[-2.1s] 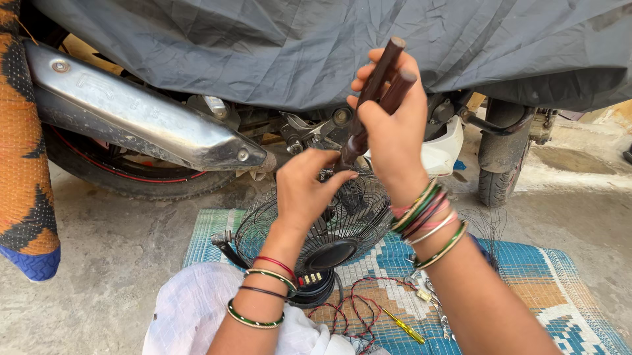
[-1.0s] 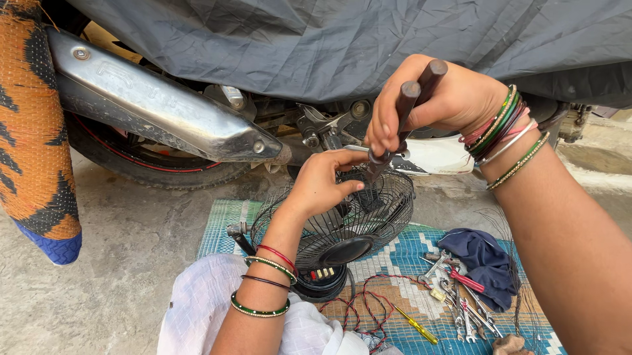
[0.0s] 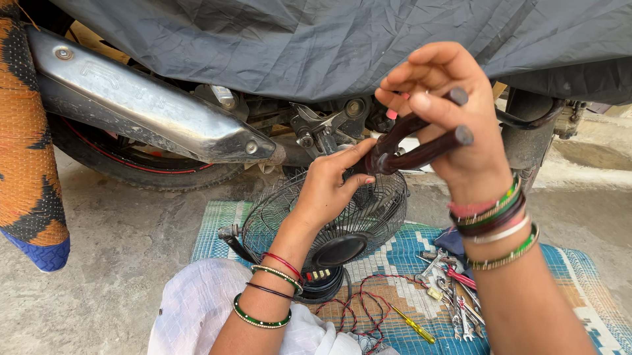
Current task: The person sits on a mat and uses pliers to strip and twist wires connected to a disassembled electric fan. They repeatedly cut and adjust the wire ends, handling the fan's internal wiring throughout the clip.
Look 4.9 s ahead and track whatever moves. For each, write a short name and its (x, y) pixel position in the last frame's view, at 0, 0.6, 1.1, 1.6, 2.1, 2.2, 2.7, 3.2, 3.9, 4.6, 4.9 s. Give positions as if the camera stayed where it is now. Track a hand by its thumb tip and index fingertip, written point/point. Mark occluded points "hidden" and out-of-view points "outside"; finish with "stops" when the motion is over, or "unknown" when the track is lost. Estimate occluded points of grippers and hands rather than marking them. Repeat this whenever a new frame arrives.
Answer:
dark-handled pliers: (407, 146) (415, 134) (482, 172) (452, 175) (450, 171) (454, 171) (430, 178) (425, 180) (394, 204) (425, 213) (420, 189)
left hand: (372, 181)/(374, 138) (358, 156)/(366, 111) (411, 208)/(425, 161) (341, 161)/(345, 150) (344, 152)/(335, 146) (346, 153)/(334, 147) (341, 151)/(329, 145) (343, 154)/(334, 150) (336, 155)/(335, 145) (418, 189)/(420, 187) (412, 184)/(415, 171)
right hand: (419, 99)/(420, 66) (550, 134)/(507, 86) (472, 142)/(484, 127) (465, 160)/(477, 146) (452, 176)/(478, 146) (450, 172)/(481, 145) (450, 179)/(461, 161) (419, 178)/(465, 158) (400, 200)/(417, 172) (443, 181)/(451, 173) (425, 167)/(435, 180)

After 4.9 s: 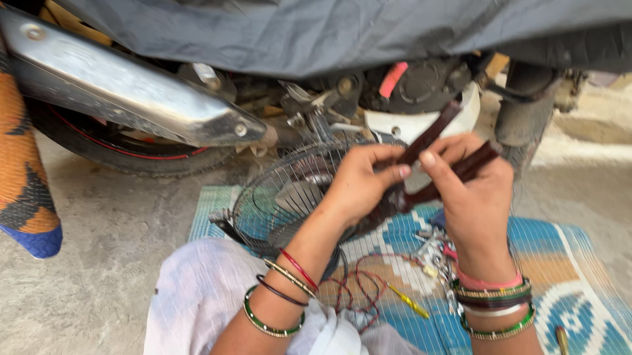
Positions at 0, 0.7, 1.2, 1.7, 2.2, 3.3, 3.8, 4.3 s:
dark-handled pliers: (420, 177) (425, 180) (425, 153) (425, 152) (425, 150) (373, 95) (378, 88) (370, 97)
left hand: (411, 172)/(415, 159) (343, 118)/(346, 112) (327, 151)/(334, 140) (327, 152)/(334, 140) (330, 152)/(337, 143) (367, 174)/(353, 127) (400, 156)/(386, 141) (391, 126)/(381, 130)
right hand: (425, 154)/(436, 167) (513, 148)/(490, 136) (543, 143)/(521, 125) (543, 146)/(519, 132) (540, 129)/(524, 118) (396, 65)/(385, 67) (409, 80)/(381, 79) (365, 78)/(369, 24)

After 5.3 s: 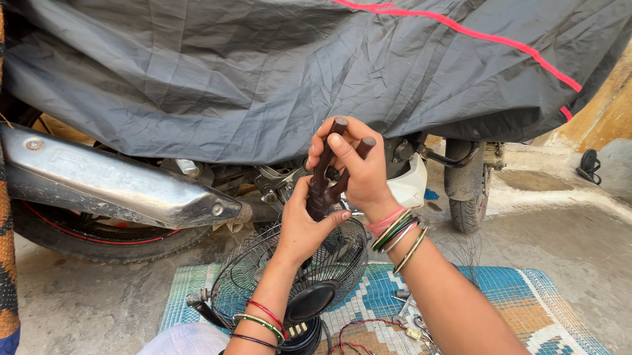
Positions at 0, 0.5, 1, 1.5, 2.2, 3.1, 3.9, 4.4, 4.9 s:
dark-handled pliers: (332, 176) (330, 173) (321, 159) (341, 158) (313, 176) (316, 162) (320, 180) (341, 173) (340, 166)
left hand: (349, 214)/(326, 185) (340, 203)/(345, 200) (334, 184)/(332, 177) (344, 212)/(332, 177) (287, 187)/(291, 187) (323, 193)/(326, 186) (300, 192)/(308, 177) (322, 209)/(328, 191) (329, 198)/(324, 168)
right hand: (332, 138)/(323, 133) (347, 156)/(325, 152) (323, 139)/(321, 109) (333, 149)/(347, 113) (323, 181)/(284, 154) (299, 169)/(323, 106) (326, 198)/(314, 183) (352, 185)/(347, 166) (358, 144)/(364, 115)

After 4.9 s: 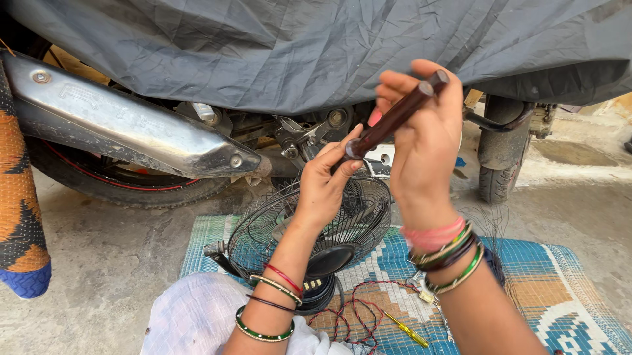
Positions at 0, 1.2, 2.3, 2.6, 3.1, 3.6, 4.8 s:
dark-handled pliers: (383, 126) (360, 133) (372, 149) (443, 162) (476, 197) (502, 207) (505, 216)
left hand: (365, 162)/(361, 129) (347, 172)/(345, 132) (345, 167)/(339, 117) (329, 164)/(333, 148) (331, 182)/(337, 168) (331, 174)/(329, 165) (341, 174)/(331, 155)
right hand: (412, 98)/(420, 64) (370, 121)/(344, 87) (377, 126)/(383, 79) (464, 140)/(493, 97) (492, 183)/(530, 148) (514, 194)/(561, 154) (518, 196)/(554, 150)

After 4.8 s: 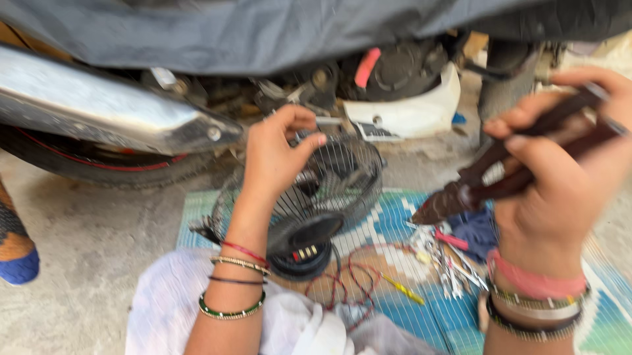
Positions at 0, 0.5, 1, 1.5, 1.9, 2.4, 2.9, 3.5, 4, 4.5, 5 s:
dark-handled pliers: (499, 170) (413, 222) (405, 263) (421, 279) stops
bundle of thin black wires: (493, 212) (493, 212) (493, 212) (493, 212) (493, 212) (493, 212) (493, 212) (493, 212) (493, 212) (501, 191) (498, 188)
left hand: (325, 137)/(312, 117) (366, 147)/(359, 136) (405, 211)/(404, 193) (398, 245)/(400, 226) (369, 262)/(366, 239) (369, 264)/(363, 242) (363, 265)/(360, 242) (389, 232)/(398, 188) (398, 241)/(409, 199) (396, 248)/(407, 209) (403, 253)/(413, 214)
right hand: (516, 148)/(561, 90) (402, 223)/(402, 210) (390, 271)/(401, 252) (345, 270)/(344, 263) (336, 280)/(333, 267) (353, 288)/(350, 282) (359, 272)/(362, 268) (381, 253)/(378, 247) (465, 242)/(481, 226) (501, 222)/(513, 210) (503, 191)/(510, 186)

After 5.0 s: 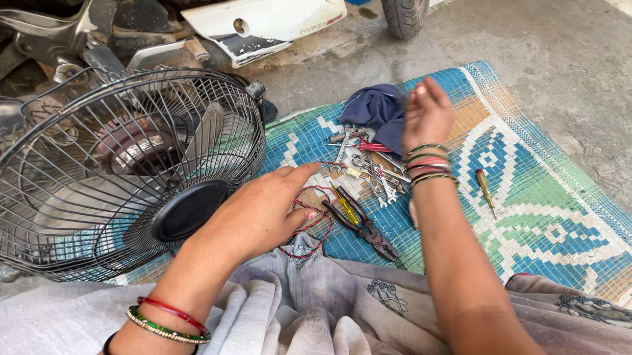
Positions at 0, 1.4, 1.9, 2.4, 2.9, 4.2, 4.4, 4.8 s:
bundle of thin black wires: (403, 97) (311, 158) (329, 170) (309, 158) (293, 162) (305, 162) (301, 160) (297, 154)
left hand: (315, 216)/(316, 162) (303, 216)/(302, 196) (305, 219)/(301, 196) (329, 189)/(300, 173) (325, 190)/(311, 175) (325, 206)/(318, 187) (318, 205)/(312, 189) (303, 195)/(299, 186)
right hand: (422, 90)/(428, 81) (333, 177)/(328, 163) (336, 171)/(344, 158) (324, 162)/(342, 149) (328, 153)/(325, 163) (329, 137)/(324, 116) (313, 152)/(311, 120) (300, 169)/(299, 136)

